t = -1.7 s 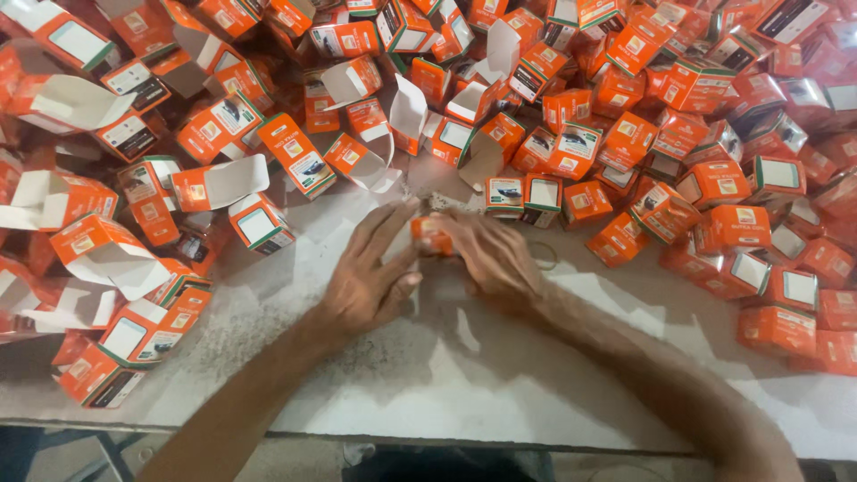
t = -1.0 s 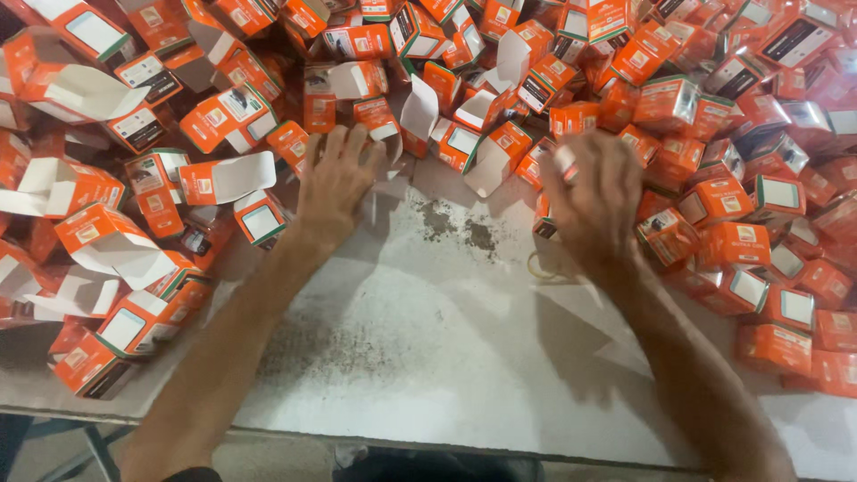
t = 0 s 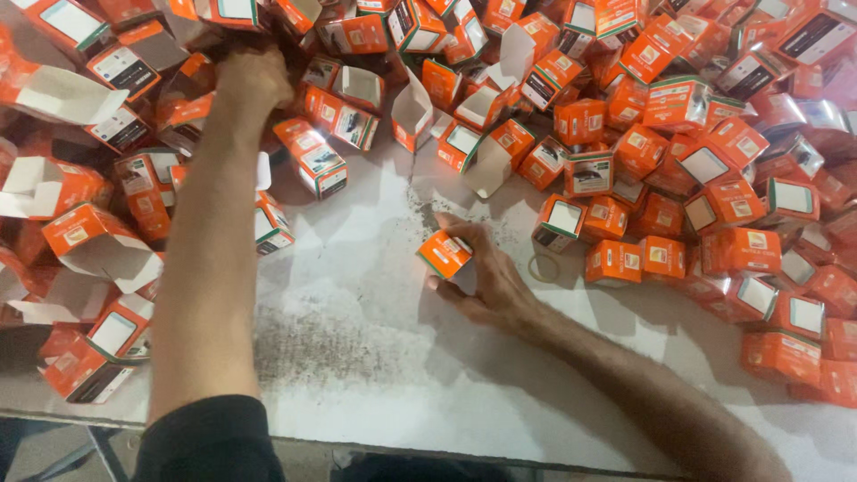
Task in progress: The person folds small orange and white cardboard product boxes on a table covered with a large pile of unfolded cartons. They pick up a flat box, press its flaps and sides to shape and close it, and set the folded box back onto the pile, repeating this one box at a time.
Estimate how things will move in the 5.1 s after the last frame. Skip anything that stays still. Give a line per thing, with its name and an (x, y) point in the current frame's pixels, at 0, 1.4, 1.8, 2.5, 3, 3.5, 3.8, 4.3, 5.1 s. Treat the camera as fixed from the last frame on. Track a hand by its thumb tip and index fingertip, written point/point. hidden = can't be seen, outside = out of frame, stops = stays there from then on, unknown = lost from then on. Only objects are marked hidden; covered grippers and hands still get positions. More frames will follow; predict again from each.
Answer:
small orange cardboard box: (340, 118) (340, 118) (340, 118) (340, 118) (340, 118) (340, 118) (340, 118) (444, 193) (440, 250)
left hand: (285, 87)/(266, 40) (438, 266)/(434, 245) (432, 243)/(428, 229) (433, 243)/(438, 226) (435, 266)/(444, 244) (440, 282)/(436, 267) (426, 289)/(436, 265) (380, 163)/(374, 118) (398, 271)/(372, 264)
right hand: (434, 280)/(452, 231) (451, 282)/(442, 234) (436, 284)/(457, 228) (444, 272)/(447, 241) (456, 272)/(471, 226) (451, 281)/(461, 229) (463, 273)/(453, 231) (453, 240)/(460, 188) (448, 260)/(454, 201)

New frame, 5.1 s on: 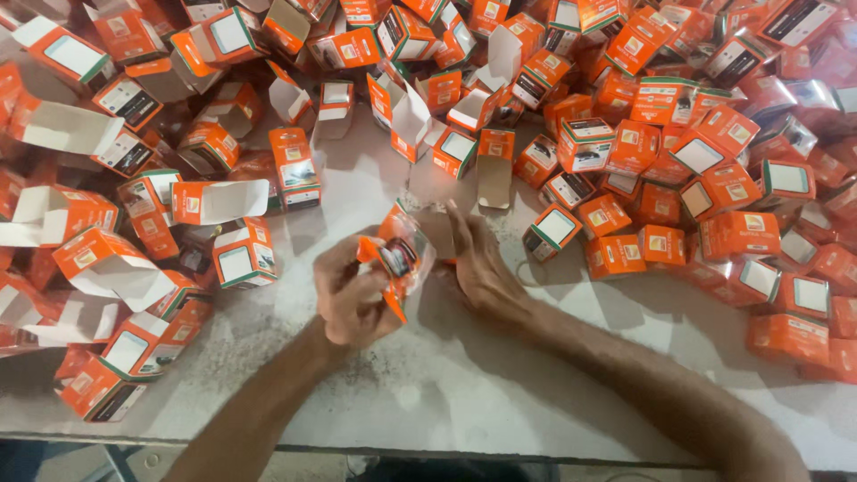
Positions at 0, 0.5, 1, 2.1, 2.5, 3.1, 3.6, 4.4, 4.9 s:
small orange cardboard box: (443, 254) (462, 253) (450, 249) (456, 253) (457, 252) (530, 172) hidden hidden hidden
small orange cardboard box: (293, 166) (293, 166) (293, 166) (293, 166) (293, 166) (293, 166) (454, 231) (439, 251) (454, 249)
orange plastic product pouch: (395, 260) (448, 252) (438, 250) hidden hidden hidden hidden hidden hidden
orange plastic product pouch: hidden hidden hidden hidden hidden hidden hidden (375, 230) (444, 268)
left hand: (403, 276)/(377, 269) (445, 272)/(453, 242) (438, 244)/(431, 211) (436, 270)/(450, 237) (433, 265)/(445, 248) (366, 207)/(338, 164) (423, 242)/(419, 211) (352, 241)/(369, 198) (431, 266)/(441, 238)
right hand: (451, 263)/(454, 205) (455, 267)/(455, 230) (440, 275)/(449, 229) (456, 274)/(466, 232) (454, 275)/(468, 231) (503, 192)/(544, 142) (443, 272)/(439, 225) (435, 285)/(445, 234) (449, 269)/(449, 233)

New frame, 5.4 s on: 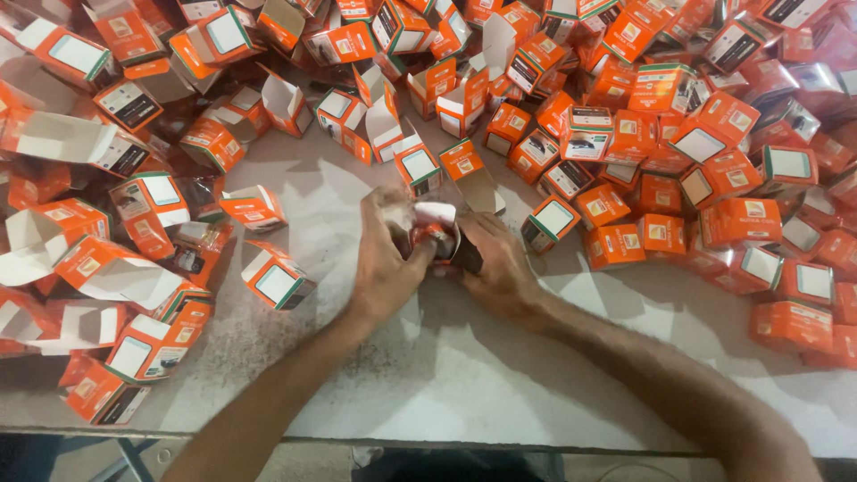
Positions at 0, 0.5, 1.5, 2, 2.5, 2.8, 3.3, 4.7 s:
small orange cardboard box: (437, 236) (433, 237) (444, 245) (435, 246) (462, 160) hidden hidden hidden
small orange cardboard box: (469, 173) (469, 173) (469, 173) (469, 173) (457, 207) (449, 229) (437, 264) (460, 250)
left hand: (427, 239)/(417, 202) (423, 238)/(434, 216) (428, 263)/(435, 239) (414, 279)/(439, 254) (408, 252)/(400, 208) (324, 252)/(318, 227) (237, 209)/(152, 165) (302, 9)/outside
right hand: (443, 265)/(446, 221) (438, 267)/(442, 235) (455, 267)/(465, 234) (450, 273)/(446, 222) (468, 207)/(431, 188) (483, 180)/(471, 165) (439, 261)/(414, 222) (471, 269)/(445, 244)

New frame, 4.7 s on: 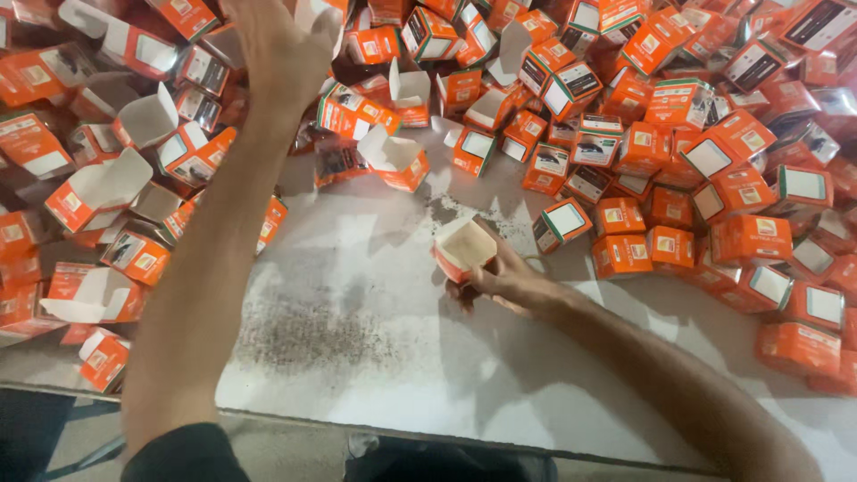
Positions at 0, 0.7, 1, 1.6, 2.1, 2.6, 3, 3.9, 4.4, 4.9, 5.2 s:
small orange cardboard box: (463, 250) (445, 258) (451, 254) (459, 248) (440, 246) (441, 242) (445, 245) (455, 245) hidden hidden hidden
small orange cardboard box: (395, 159) (395, 159) (395, 159) (395, 159) (395, 159) (395, 159) (395, 159) (395, 159) (446, 227) stops
orange plastic product pouch: (339, 161) (338, 160) (365, 221) (446, 248) (439, 247) hidden hidden hidden hidden hidden hidden
orange plastic product pouch: hidden hidden (320, 129) (320, 129) (320, 129) (320, 129) (320, 129) (320, 129) (320, 129) (332, 145) (338, 153)
left hand: (330, 11)/outside (338, 198)/(348, 169) (362, 242)/(360, 230) (443, 256)/(442, 241) (439, 245)/(439, 227) (425, 234)/(445, 226) (426, 247)/(444, 219) (435, 272)/(436, 250) (425, 236)/(424, 204) (341, 142)/(308, 88) (348, 144)/(304, 98)
right hand: (472, 269)/(449, 244) (452, 286)/(445, 236) (450, 286)/(453, 247) (456, 278)/(452, 236) (449, 277)/(468, 224) (456, 277)/(450, 238) (458, 275)/(459, 238) (468, 267)/(456, 214) (448, 249)/(461, 190) (444, 255)/(452, 206) (440, 255)/(449, 205)

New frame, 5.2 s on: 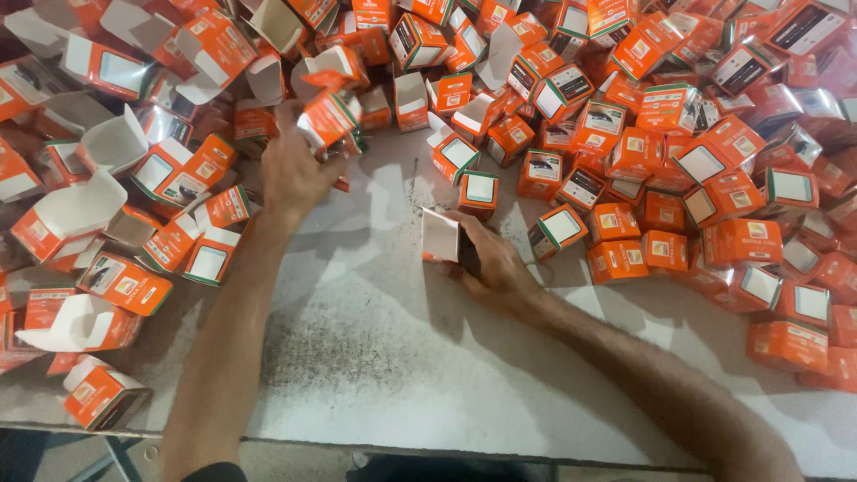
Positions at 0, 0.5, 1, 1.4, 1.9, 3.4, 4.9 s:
small orange cardboard box: hidden (380, 130) (380, 130) (380, 130) (380, 130) (380, 130) (452, 223)
orange plastic product pouch: (329, 163) (353, 158) (386, 190) (441, 253) (430, 240) hidden hidden
left hand: (339, 153)/(292, 107) (360, 157)/(339, 132) (390, 216)/(386, 196) (442, 270)/(440, 245) (437, 235)/(422, 209) (436, 258)/(441, 242) (394, 144)/(405, 138)
right hand: (439, 267)/(447, 216) (439, 271)/(443, 220) (440, 277)/(444, 231) (454, 266)/(446, 225) (448, 271)/(451, 218) (457, 270)/(468, 232) (455, 260)/(459, 211)

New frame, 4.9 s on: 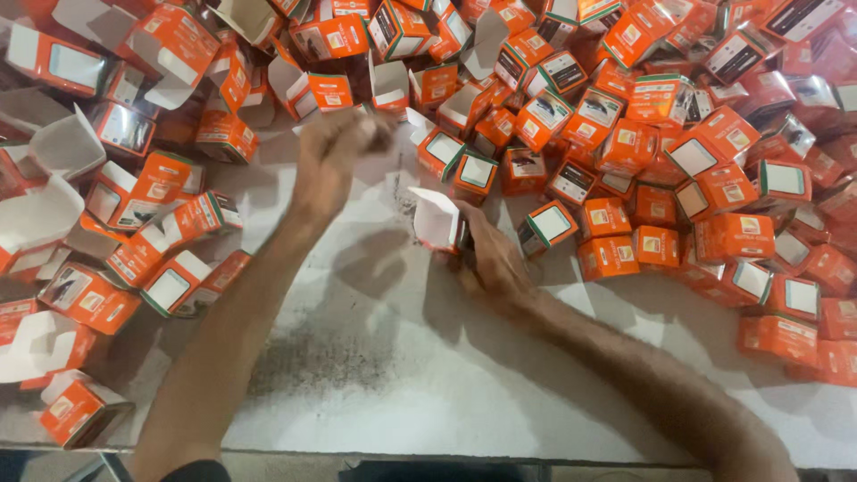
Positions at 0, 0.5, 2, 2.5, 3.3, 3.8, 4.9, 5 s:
small orange cardboard box: (439, 222) (428, 243) (433, 248) (445, 246) (440, 244) (425, 235) (428, 241) (434, 243)
orange plastic product pouch: hidden hidden (357, 181) (431, 256) (433, 249) hidden hidden hidden
left hand: (377, 140)/(389, 133) (376, 95)/(356, 13) (331, 205)/(335, 175) (423, 253)/(419, 238) (428, 255)/(426, 227) (425, 233)/(408, 193) (420, 260)/(422, 239) (423, 267)/(422, 249)
right hand: (443, 260)/(446, 209) (429, 268)/(431, 219) (431, 275)/(432, 233) (446, 270)/(433, 226) (448, 267)/(440, 224) (442, 269)/(437, 223) (439, 267)/(453, 233) (437, 267)/(450, 229)

